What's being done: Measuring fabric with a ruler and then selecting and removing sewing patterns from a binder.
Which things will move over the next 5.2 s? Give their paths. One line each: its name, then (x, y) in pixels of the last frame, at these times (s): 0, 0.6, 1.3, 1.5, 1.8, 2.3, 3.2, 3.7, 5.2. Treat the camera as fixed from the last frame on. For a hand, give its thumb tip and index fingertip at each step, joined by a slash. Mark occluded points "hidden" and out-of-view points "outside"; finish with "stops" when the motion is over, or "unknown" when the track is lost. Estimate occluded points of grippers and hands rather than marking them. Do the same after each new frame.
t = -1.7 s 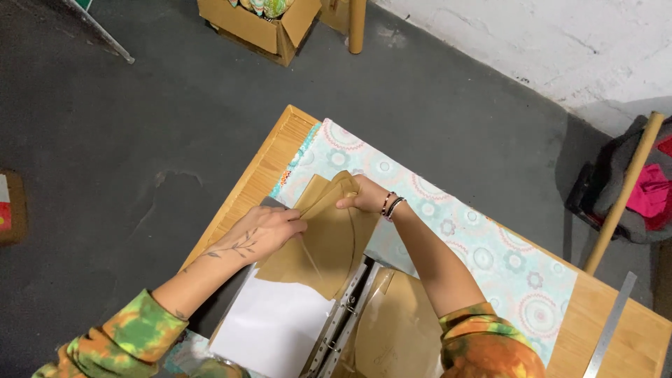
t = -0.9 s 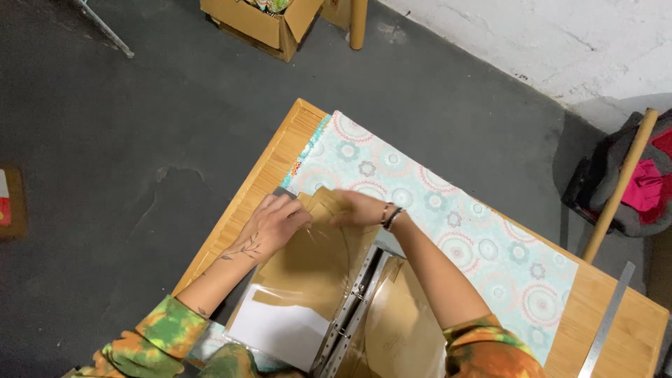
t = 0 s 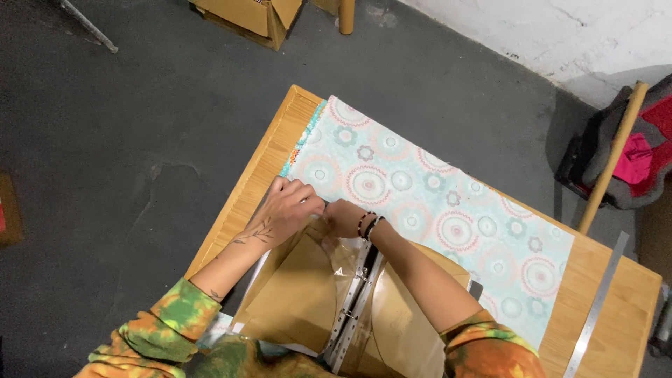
clear plastic binder sleeve: (404, 315) (413, 328) (416, 330) (431, 347) outside (325, 305) (421, 348) (403, 335) (413, 342)
left hand: (323, 208)/(315, 208) (317, 211)/(304, 206) (416, 321)/(408, 293) (428, 359)/(411, 308) (431, 364)/(409, 316) (288, 277)/(289, 253) outside/(431, 359) outside/(412, 377) outside/(412, 365)
right hand: (330, 231)/(330, 228) (417, 258)/(417, 244) (454, 299)/(474, 295) (446, 307)/(459, 306) (473, 318)/(474, 318) (377, 241)/(373, 219) (439, 256)/(426, 260) (419, 288)/(423, 263) (420, 303)/(433, 297)

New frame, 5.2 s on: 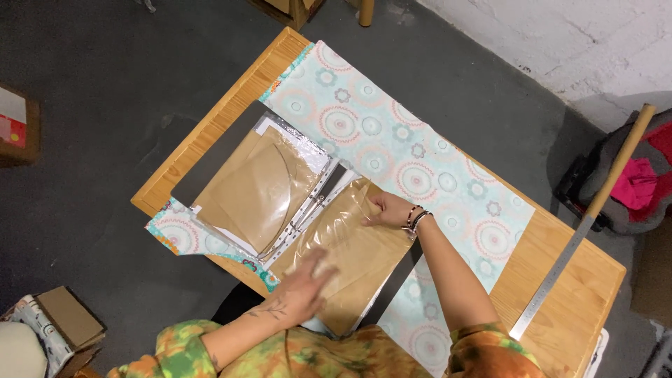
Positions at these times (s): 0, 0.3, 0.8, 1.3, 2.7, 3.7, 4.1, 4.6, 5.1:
clear plastic binder sleeve: (344, 252) (354, 248) (353, 250) (379, 210) stops
fan-shaped brown paper pattern: hidden hidden (478, 175) (362, 264) (452, 301) stops
long triangular brown paper pattern: hidden hidden hidden hidden (334, 193) (319, 275) (327, 268) (340, 229) (322, 230)
long triangular brown paper pattern: hidden hidden hidden hidden (336, 242) (315, 196) (339, 212) (450, 278) (452, 287)
left hand: (319, 301)/(338, 271) (294, 286)/(317, 267) (323, 275)/(320, 261) (348, 256)/(340, 243) (283, 215)/(292, 204) (320, 223)/(319, 215) (329, 208)/(327, 200) (318, 202)/(325, 198) (299, 206)/(304, 199)
right hand: (360, 223)/(374, 220) (387, 189)/(393, 169) (526, 172)/(539, 163) (416, 262)/(422, 257) (367, 289)/(399, 265) (334, 259)/(328, 224) (365, 225)/(375, 202) (425, 240)/(422, 232) (423, 278)/(404, 282)

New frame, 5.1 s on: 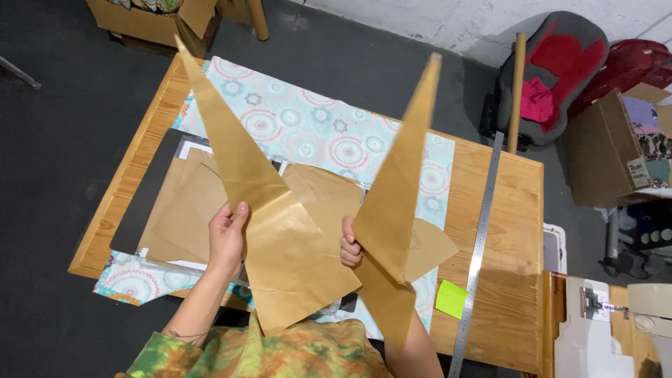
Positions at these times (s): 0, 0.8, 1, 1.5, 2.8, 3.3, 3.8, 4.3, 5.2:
clear plastic binder sleeve: (320, 176) (320, 176) (320, 176) (320, 176) (303, 230) (285, 228) (186, 195) (189, 194) (187, 184)
long triangular brown paper pattern: (271, 215) (229, 231) (210, 229) (161, 195) hidden hidden hidden hidden hidden
long triangular brown paper pattern: (391, 210) (242, 278) (219, 266) (189, 250) hidden hidden hidden hidden hidden
rectangular brown paper pattern: (328, 215) (314, 226) (316, 236) (257, 193) (186, 211) (183, 206) hidden hidden hidden
stack of brown patterns with white edge strip: hidden hidden hidden hidden hidden hidden (196, 195) (200, 197) (221, 153)
left hand: (243, 203)/(246, 196) (206, 195)/(203, 173) (177, 195)/(191, 175) (217, 200)/(230, 182) (174, 221)/(142, 182) (254, 242)/(257, 227) (171, 188)/(175, 176) stops
right hand: (368, 215)/(353, 225) (342, 213)/(359, 199) (356, 241)/(370, 237) (292, 245)/(279, 253) (311, 268)/(346, 261) (313, 263)/(336, 250) (246, 203)/(250, 183) (234, 138)/(232, 134) (264, 126)/(259, 122)

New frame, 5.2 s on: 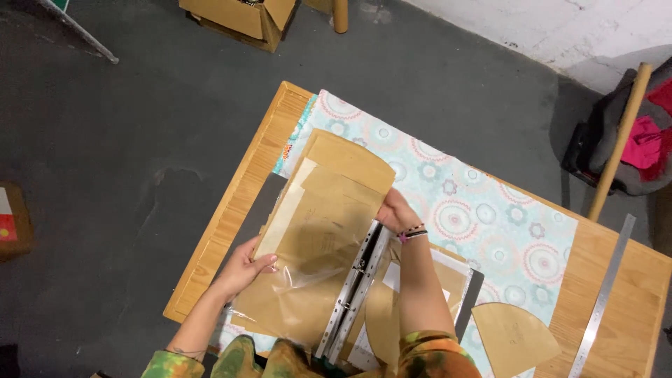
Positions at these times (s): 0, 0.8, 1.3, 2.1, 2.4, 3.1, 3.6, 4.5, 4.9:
clear plastic binder sleeve: (304, 268) (303, 296) stops
fan-shaped brown paper pattern: (512, 336) (512, 336) (512, 336) (512, 336) (512, 336) (512, 336) (512, 336) (512, 336) (498, 324)
stack of brown patterns with white edge strip: (326, 210) (391, 215) (397, 308) (342, 294) (353, 313) (422, 337) (338, 292) (424, 357) (403, 356)
wide brown paper pattern with curved end: (352, 155) (428, 129) (438, 259) (511, 309) (570, 270) (561, 267) stops
rectangular brown paper pattern: hidden hidden hidden hidden hidden (457, 289) (429, 340) (444, 301) hidden
left hand: (278, 257)/(278, 237) (331, 231)/(314, 184) (346, 303)/(349, 283) (319, 323)/(316, 294) (328, 343)/(324, 309) (366, 326)/(358, 300) (316, 313)/(311, 290) (396, 356)/(365, 316) (383, 347)/(374, 327)
right hand: (377, 190)/(369, 180) (414, 181)/(426, 179) (435, 347)/(441, 333) (513, 338)/(530, 341) (533, 288)/(548, 290) (454, 374)/(457, 358) (465, 357)/(469, 343) outside/(459, 355) (517, 344)/(551, 322)

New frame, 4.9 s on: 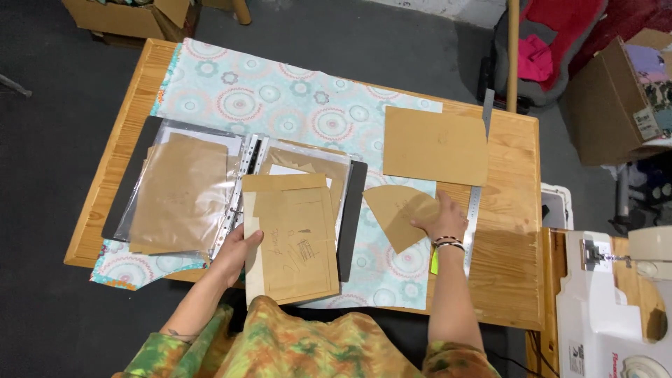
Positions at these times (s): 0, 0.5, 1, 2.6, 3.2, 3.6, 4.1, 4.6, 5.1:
clear plastic binder sleeve: (184, 192) (184, 192) (184, 192) (295, 206) (308, 209) stops
fan-shaped brown paper pattern: (399, 213) (318, 257) (240, 247) hidden hidden hidden hidden hidden hidden
rectangular brown paper pattern: hidden hidden hidden (168, 194) (212, 216) (198, 180) (188, 184) (159, 199) (147, 181)
stack of brown patterns with white edge strip: (291, 239) (283, 220) (274, 221) (15, 198) (168, 206) (146, 199) (137, 212) (94, 205) (97, 213)
left hand: (264, 230)/(261, 223) (225, 204)/(260, 218) (257, 239)/(244, 207) (21, 229)/(17, 206) (146, 217)/(136, 190) (125, 211)/(115, 192) (110, 222)/(110, 204) (97, 223)/(110, 202) (125, 187)/(166, 180)
right hand: (414, 222)/(438, 195) (356, 231)/(355, 212) (296, 222)/(323, 179) (289, 215)/(302, 201) (210, 190)/(235, 187) (204, 200)/(231, 188) (172, 200)/(193, 197) (182, 208)/(184, 183) (164, 194)/(187, 172)

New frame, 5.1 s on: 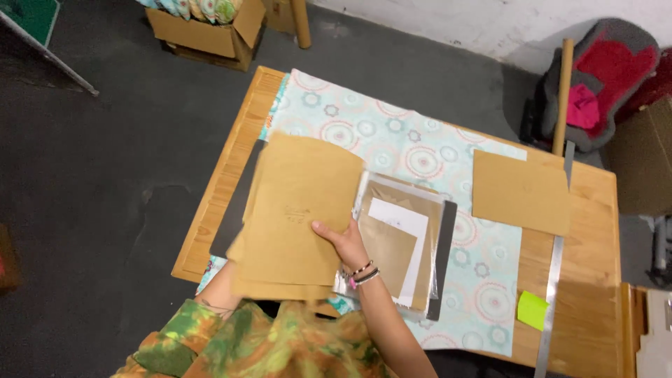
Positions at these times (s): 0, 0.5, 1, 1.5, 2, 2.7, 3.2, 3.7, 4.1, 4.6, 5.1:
clear plastic binder sleeve: (399, 244) (399, 244) (399, 244) (399, 244) (385, 249) (382, 262) (386, 257) (383, 246) (387, 240) (401, 228) (396, 235)
rectangular brown paper pattern: (299, 212) (312, 225) (379, 223) (426, 204) (470, 124) (444, 163) (446, 153) (460, 160) (453, 133) (451, 116) (449, 123)
stack of brown patterns with white edge strip: (247, 236) (307, 242) (366, 231) (415, 213) (449, 136) (428, 171) (427, 162) (447, 167) (436, 138) (434, 121) (434, 130)
left hand: (277, 214)/(303, 209) (299, 227)/(300, 223) (361, 223)/(361, 218) (408, 194)/(407, 191) (389, 183)/(384, 171) (397, 176)/(389, 172) (394, 167)/(396, 165) (384, 188)/(382, 175) (384, 182)/(381, 180) (420, 180)/(421, 181) (398, 180)/(390, 177)
right hand: (308, 225)/(321, 203) (323, 227)/(366, 195) (416, 221)/(418, 185) (451, 202)/(446, 194) (485, 133)/(485, 116) (461, 174)/(454, 153) (468, 160)/(460, 145) (486, 176)/(483, 156) (470, 143)/(470, 122) (465, 131)/(464, 111) (462, 124)/(459, 109)

